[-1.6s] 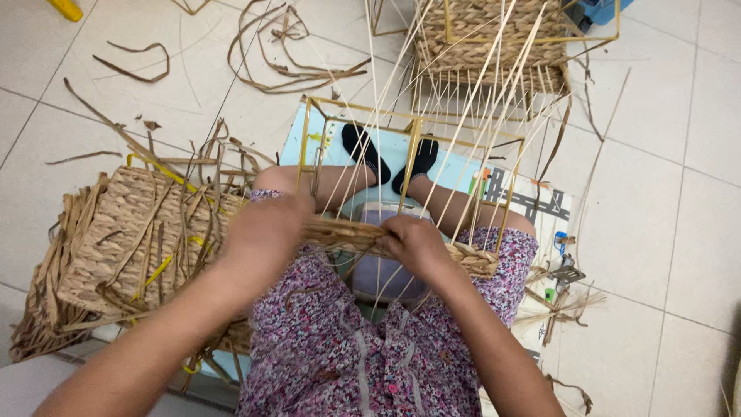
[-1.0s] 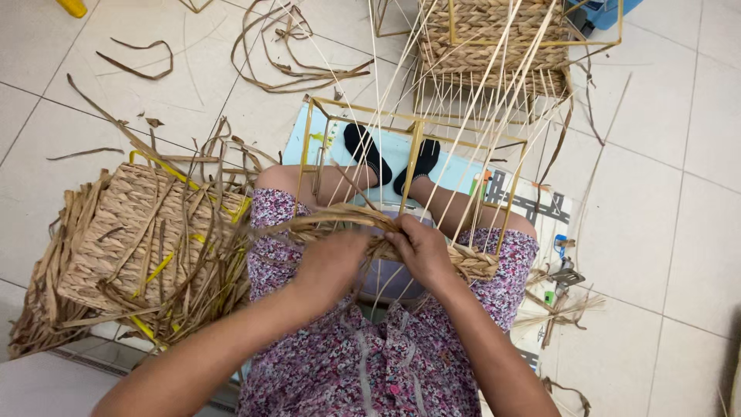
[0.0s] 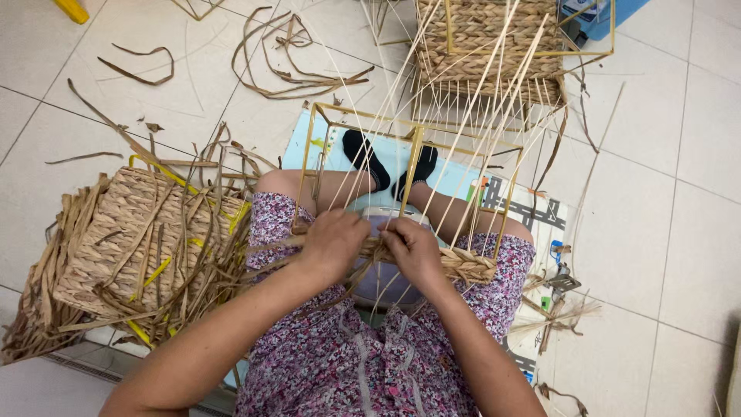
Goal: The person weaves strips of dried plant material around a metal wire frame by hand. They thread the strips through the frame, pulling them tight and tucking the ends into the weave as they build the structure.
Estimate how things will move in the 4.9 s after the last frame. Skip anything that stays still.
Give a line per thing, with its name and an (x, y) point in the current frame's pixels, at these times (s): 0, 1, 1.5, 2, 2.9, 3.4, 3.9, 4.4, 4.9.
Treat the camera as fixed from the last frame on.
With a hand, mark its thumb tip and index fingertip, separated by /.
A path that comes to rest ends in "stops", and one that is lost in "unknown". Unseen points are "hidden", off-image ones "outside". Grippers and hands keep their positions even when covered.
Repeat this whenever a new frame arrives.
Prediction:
gold wire basket frame with woven band: (404, 195) (406, 198) (410, 197) (411, 201) (432, 208) (437, 209) (443, 203) (444, 206) (442, 211)
dried weaving strips: (289, 244) (282, 244) (343, 206) (298, 227) (311, 237) (369, 247) (350, 214) (370, 213) (376, 221)
left hand: (363, 238)/(365, 228) (357, 235)/(355, 230) (367, 260)/(368, 250) (352, 225)/(368, 234) (372, 275)/(377, 243) (364, 242)/(377, 238) (368, 258)/(369, 250) (373, 253)/(381, 242) (393, 239)/(392, 241)
right hand: (384, 234)/(381, 228) (389, 230)/(391, 224) (375, 232)/(380, 230) (378, 239)/(381, 229) (396, 240)/(396, 235) (401, 241)/(405, 233) (388, 242)/(389, 236) (393, 242)/(399, 236) (396, 253)/(403, 248)

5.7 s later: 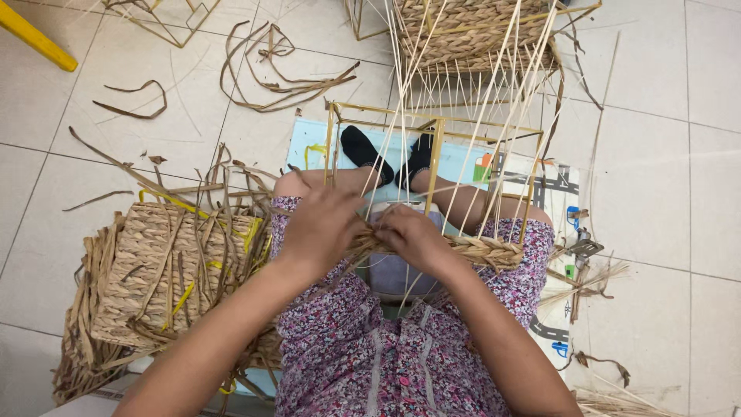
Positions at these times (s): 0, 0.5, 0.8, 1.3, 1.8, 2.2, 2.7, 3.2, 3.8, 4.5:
gold wire basket frame with woven band: (428, 191) (431, 193) (431, 194) (433, 191) (428, 198) (432, 191) (427, 193) (443, 185) (443, 181) (433, 188)
dried weaving strips: (361, 241) (332, 236) (360, 237) (343, 201) (353, 250) (346, 252) (336, 255) (332, 246) (331, 246) (312, 251)
left hand: (352, 214)/(363, 199) (358, 254)/(368, 225) (341, 227)/(349, 224) (349, 244)/(352, 232) (367, 232)/(366, 226) (341, 217)/(350, 221) (325, 226)/(330, 202) (178, 248)/(181, 248) (206, 244)/(205, 245) (205, 224)/(207, 226)
right hand: (380, 234)/(377, 225) (384, 221)/(378, 215) (385, 222)/(391, 217) (370, 226)/(374, 223) (375, 236)/(377, 229) (372, 228)/(373, 218) (363, 236)/(357, 230) (373, 216)/(373, 204) (386, 218)/(395, 199) (349, 257)/(350, 239)

